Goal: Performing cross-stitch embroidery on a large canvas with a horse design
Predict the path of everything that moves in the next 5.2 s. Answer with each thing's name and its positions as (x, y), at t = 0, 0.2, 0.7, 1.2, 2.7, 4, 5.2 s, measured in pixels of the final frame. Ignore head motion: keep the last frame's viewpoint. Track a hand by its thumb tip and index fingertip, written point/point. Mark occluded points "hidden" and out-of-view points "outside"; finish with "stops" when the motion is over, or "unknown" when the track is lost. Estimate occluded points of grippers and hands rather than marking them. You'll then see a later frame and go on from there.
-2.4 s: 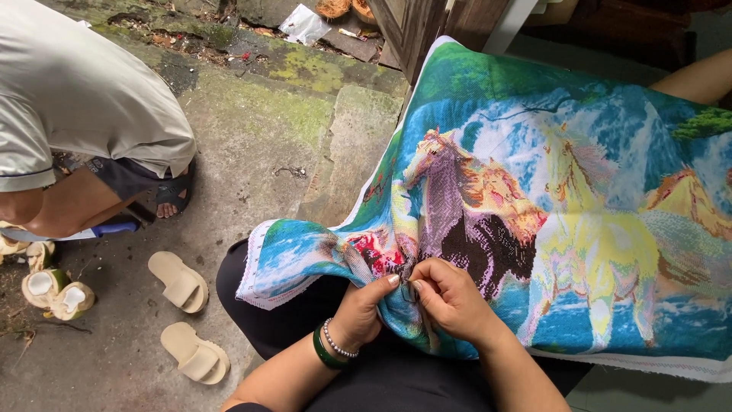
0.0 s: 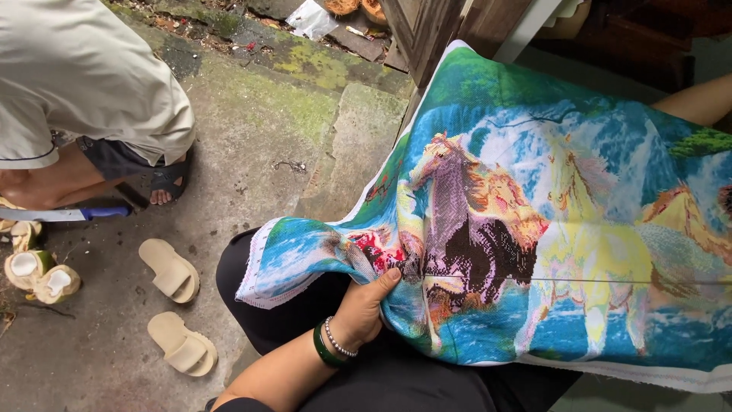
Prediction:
right hand: (711, 256)/(725, 234) (695, 254)/(704, 228) (433, 309)/(422, 294) (430, 294)/(421, 284) stops

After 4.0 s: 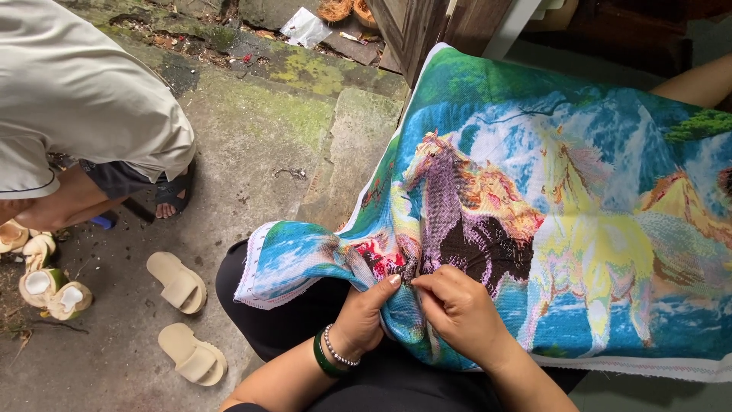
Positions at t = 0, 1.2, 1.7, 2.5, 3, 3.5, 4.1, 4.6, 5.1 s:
embroidery needle with dark thread: (408, 282) (408, 283) (407, 282) (420, 295) hidden hidden (407, 280) stops
right hand: (422, 294)/(414, 286) (425, 292)/(412, 285) (420, 291)/(411, 284) (430, 336)/(425, 330) unknown

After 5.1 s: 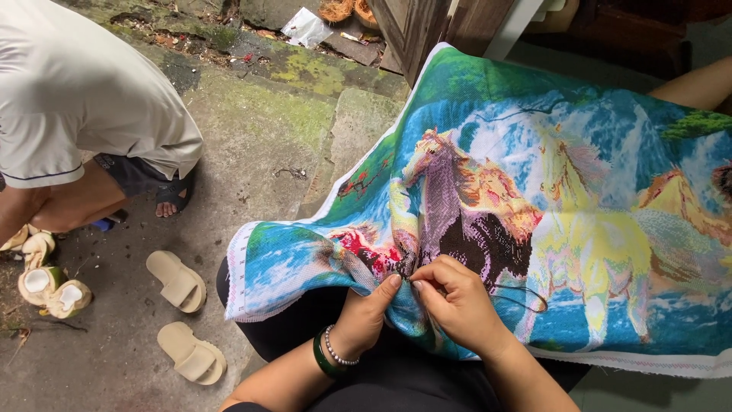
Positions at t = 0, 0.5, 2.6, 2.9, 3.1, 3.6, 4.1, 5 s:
embroidery needle with dark thread: (407, 278) (407, 278) hidden hidden (708, 310) (411, 283) (412, 282) (405, 275)
left hand: (396, 281)/(396, 252) (396, 281)/(399, 254) (391, 271)/(396, 247) (397, 276)/(398, 248) (401, 278)/(401, 249) (402, 291)/(407, 260) (404, 293)/(406, 258) (408, 298)/(407, 260)

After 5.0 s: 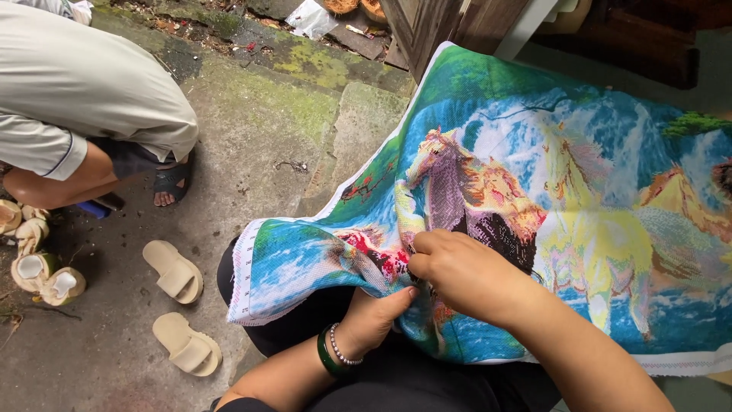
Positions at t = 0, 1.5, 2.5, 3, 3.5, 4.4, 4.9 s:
left hand: (411, 296)/(410, 257) (408, 293)/(408, 256) (408, 293)/(407, 254) (407, 293)/(408, 254) (406, 291)/(408, 256) (396, 270)/(406, 256) (383, 262)/(384, 249)
right hand: (432, 279)/(428, 278) (419, 264)/(416, 268) (416, 260)/(420, 264) (416, 259)/(418, 264) (417, 265)/(412, 265) (405, 332)/(405, 322) unknown

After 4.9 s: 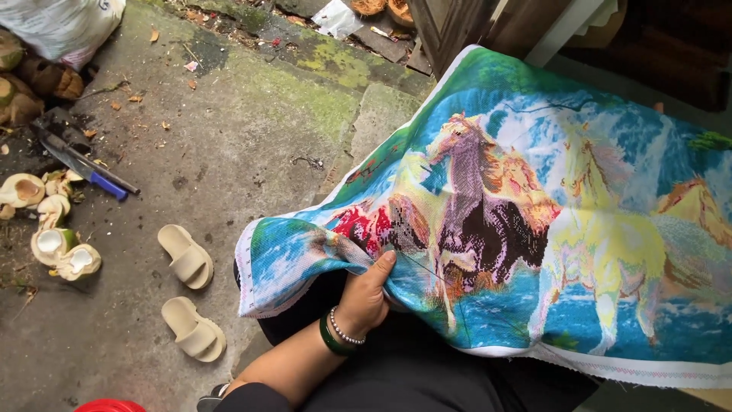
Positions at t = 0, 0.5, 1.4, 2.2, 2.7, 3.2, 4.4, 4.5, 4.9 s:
embroidery needle with dark thread: hidden hidden (422, 272) (423, 272) (423, 272) (423, 268) hidden hidden (436, 276)
left hand: (397, 252)/(398, 240) (412, 264)/(410, 242) (408, 275)/(407, 249) (409, 274)/(408, 241) (410, 274)/(408, 238) (414, 277)/(417, 247) (414, 273)/(417, 243) (415, 275)/(419, 247) (416, 274)/(420, 250)

